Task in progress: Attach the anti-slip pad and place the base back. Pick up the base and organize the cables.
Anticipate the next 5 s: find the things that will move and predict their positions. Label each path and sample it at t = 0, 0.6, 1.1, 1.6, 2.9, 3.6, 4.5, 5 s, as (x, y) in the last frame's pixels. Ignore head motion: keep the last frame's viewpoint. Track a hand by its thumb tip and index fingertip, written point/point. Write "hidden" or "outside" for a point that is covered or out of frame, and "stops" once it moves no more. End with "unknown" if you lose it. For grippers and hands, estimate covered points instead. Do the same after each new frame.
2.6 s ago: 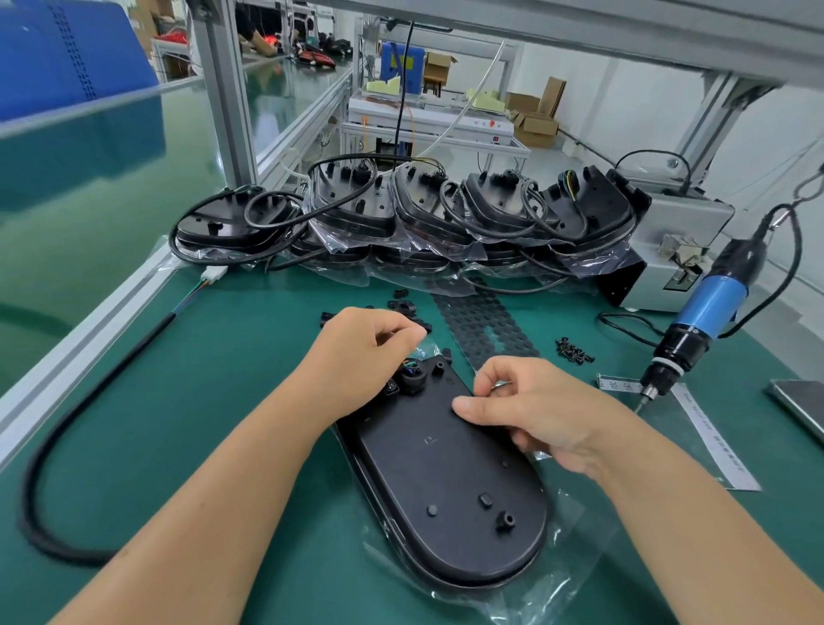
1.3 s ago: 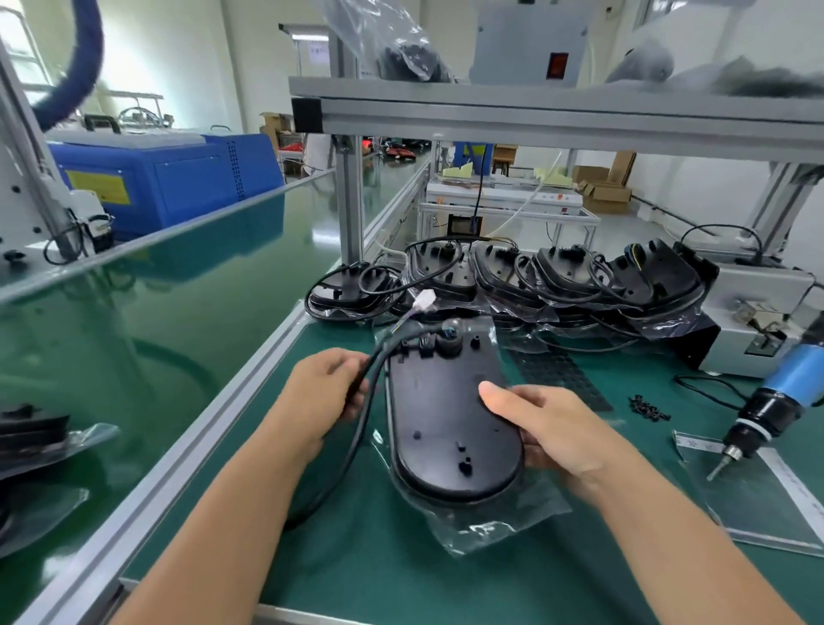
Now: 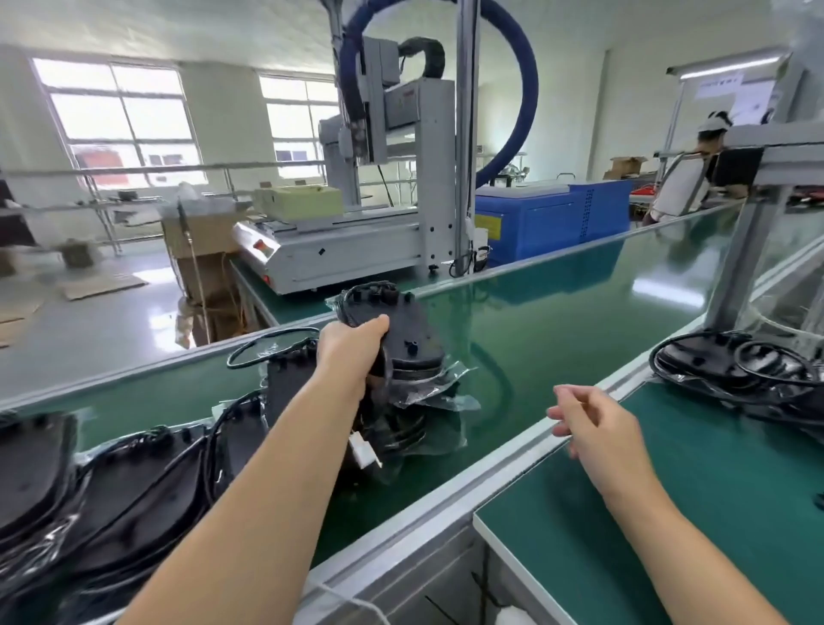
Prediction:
black oval base with cable: (393, 332) (341, 336) (280, 347) (215, 392) hidden hidden hidden hidden
left hand: (386, 318)/(378, 332) (318, 328)/(309, 330) (251, 343)/(244, 348) (182, 393)/(181, 403) outside outside (782, 426)/(816, 436) outside
right hand: (560, 390)/(551, 394) (633, 420)/(620, 417) (605, 409)/(594, 406) (574, 411)/(563, 407) outside outside outside outside

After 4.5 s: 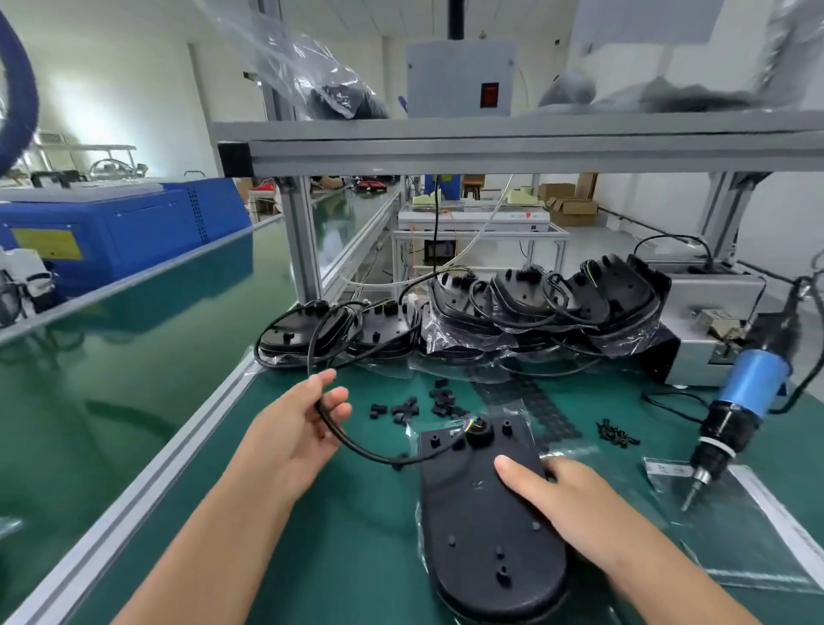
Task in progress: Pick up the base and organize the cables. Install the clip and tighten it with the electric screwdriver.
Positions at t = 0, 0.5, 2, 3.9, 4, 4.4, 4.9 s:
black oval base with cable: (492, 515) (496, 522) (484, 462) (505, 485) (497, 504) (500, 541) (505, 541)
small black cable clip: (399, 460) (399, 460) (399, 460) (399, 460) (399, 460) (399, 460) (412, 475)
left hand: (321, 378)/(339, 376) (369, 362)/(384, 362) (319, 297)/(316, 322) (321, 315)/(324, 337) (340, 346)/(336, 370) (337, 395)/(315, 394) (406, 468)/(405, 459)
right hand: (493, 450)/(493, 481) (502, 475)/(538, 489) (319, 432)/(321, 448) unknown

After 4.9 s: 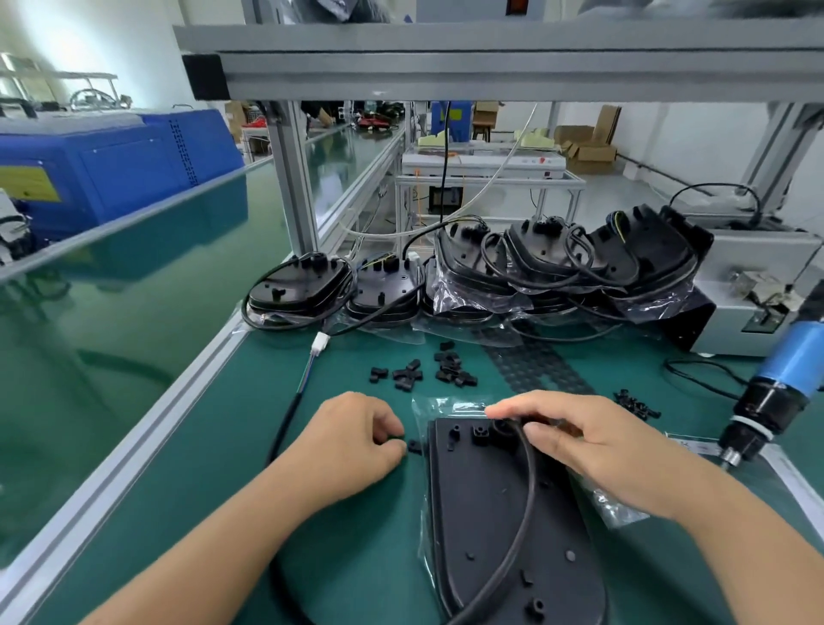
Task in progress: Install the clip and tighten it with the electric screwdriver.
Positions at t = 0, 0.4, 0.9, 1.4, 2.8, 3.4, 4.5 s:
black oval base with cable: (512, 522) (509, 522) (508, 523) (504, 525) (511, 542) (495, 539) (495, 539)
blue and black electric screwdriver: (788, 371) (788, 371) (788, 371) (788, 371) (788, 371) (788, 371) (777, 348)
small black cable clip: (413, 447) (437, 427) (475, 397) (492, 407) (491, 435) hidden hidden
left hand: (407, 440)/(406, 429) (419, 442)/(417, 441) (481, 392)/(469, 386) (484, 398)/(469, 392) (473, 430)/(473, 425) (625, 383)/(622, 384) (645, 408)/(641, 397)
right hand: (521, 423)/(482, 416) (504, 422)/(486, 420) (478, 411)/(490, 422) (479, 406)/(494, 423) (481, 423)/(485, 424) (716, 348)/(699, 355) (761, 352)/(743, 365)

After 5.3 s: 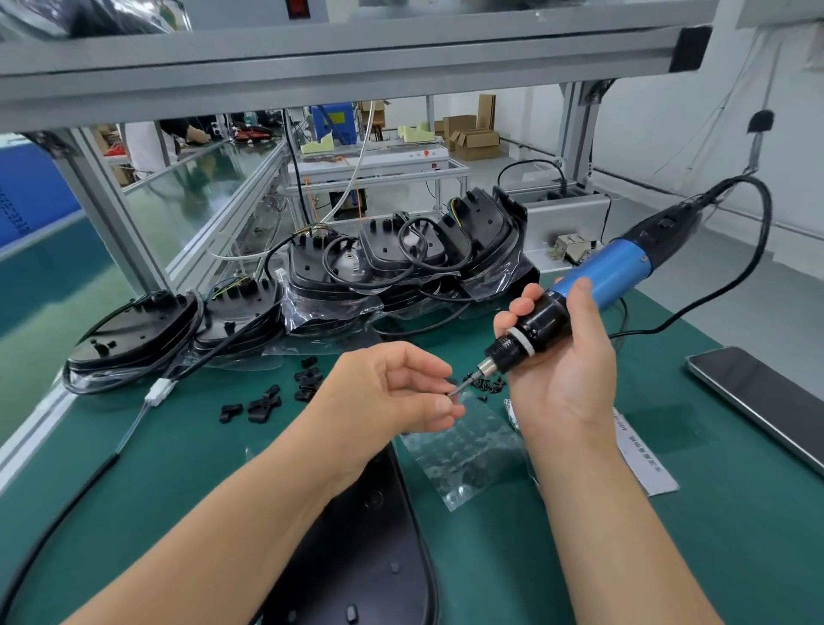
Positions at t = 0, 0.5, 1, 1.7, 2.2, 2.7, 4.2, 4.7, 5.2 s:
black oval base with cable: (360, 548) (360, 548) (363, 543) (377, 540) (392, 535) (400, 535) (400, 539) (394, 538) (385, 545)
blue and black electric screwdriver: (603, 278) (600, 284) (564, 285) (358, 257) (362, 259) (365, 261) (258, 270) (253, 276) (234, 292)
small black cable clip: hidden hidden hidden (300, 464) (310, 462) stops
small black screw: (451, 394) (446, 392) (420, 419) (298, 450) (301, 452) (305, 454) (252, 463) (249, 462) hidden
left hand: (447, 408)/(447, 379) (447, 404)/(444, 378) (320, 445)/(315, 453) (301, 442)/(296, 458) (310, 442)/(313, 447) (312, 439)/(313, 455) (316, 447)/(298, 467) (309, 445)/(297, 464) (317, 449)/(289, 469)
right hand: (571, 276)/(549, 278) (564, 276)/(542, 282) (533, 279)/(518, 285) (335, 275)/(345, 274) unknown

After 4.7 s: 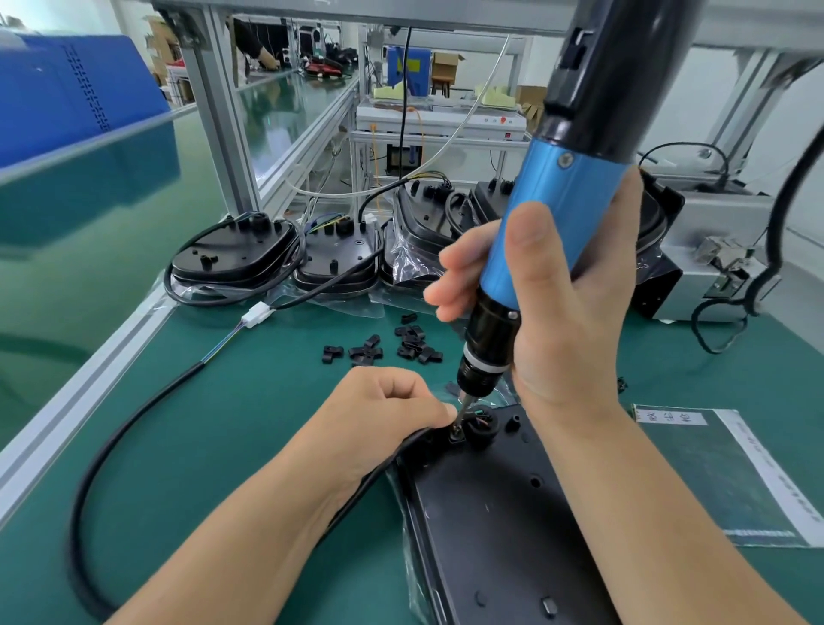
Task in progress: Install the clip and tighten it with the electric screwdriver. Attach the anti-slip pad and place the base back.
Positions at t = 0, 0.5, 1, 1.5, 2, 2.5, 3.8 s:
black oval base with cable: (502, 522) (495, 527) (490, 535) (480, 541) (450, 527) (426, 509) (446, 529)
blue and black electric screwdriver: (556, 213) (529, 228) (538, 219) (543, 229) (732, 237) (784, 291) (782, 344)
clear sheet of black anti-slip pads: (484, 338) (484, 338) (484, 338) (484, 338) (484, 338) (484, 338) (598, 398)
small black cable clip: (456, 433) (457, 436) (460, 441) (459, 446) (407, 430) stops
left hand: (462, 413)/(423, 426) (464, 418)/(425, 432) (462, 418)/(439, 429) (461, 425)/(442, 442) (426, 423)/(409, 435) (488, 393)/(462, 398) (548, 388)/(519, 393)
right hand: (518, 188)/(515, 164) (483, 208)/(461, 215) (485, 216)/(505, 202) (462, 224)/(449, 240) (692, 200)/(692, 231) (765, 258)/(760, 275) (539, 377)/(536, 358)

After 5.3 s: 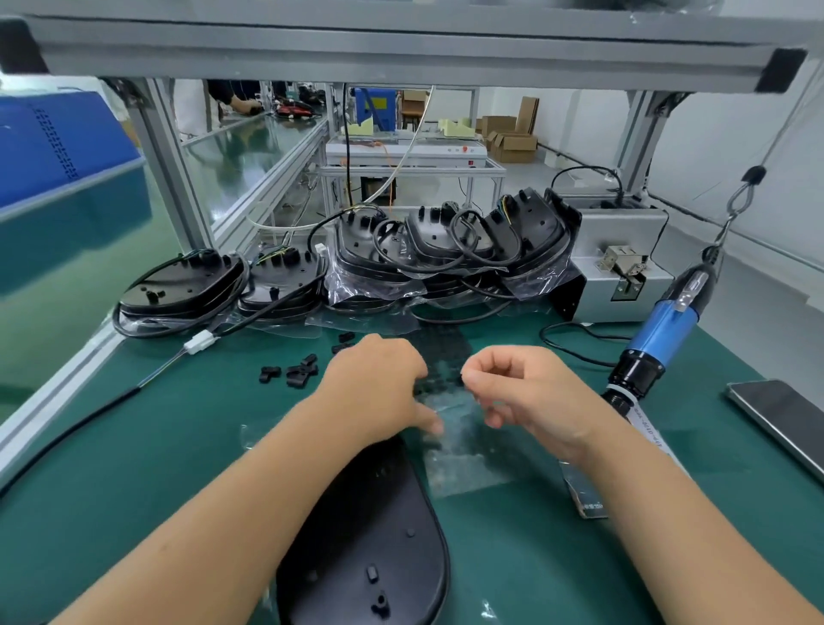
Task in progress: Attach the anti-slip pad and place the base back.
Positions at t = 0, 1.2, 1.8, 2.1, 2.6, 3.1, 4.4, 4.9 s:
black oval base with cable: (363, 528) (374, 535) (371, 537) (372, 535) (374, 534) (371, 524) (362, 525) (336, 537)
clear sheet of black anti-slip pads: (457, 406) (419, 384) stops
small round black anti-slip pad: (460, 378) (380, 471) (379, 471) (380, 472) hidden hidden hidden hidden
left hand: (448, 420)/(423, 367) (334, 377)/(317, 419) (335, 380)/(320, 404) (333, 380)/(320, 402) (307, 371)/(313, 389) (74, 423)/(89, 416) (248, 437)/(211, 395) (299, 516)/(190, 471)
right hand: (458, 380)/(465, 387) (377, 463)/(376, 478) (374, 466)/(374, 475) (377, 469)/(382, 477) (380, 452)/(405, 455) (388, 432)/(401, 444) (373, 452)/(412, 468) (326, 479)/(374, 437)

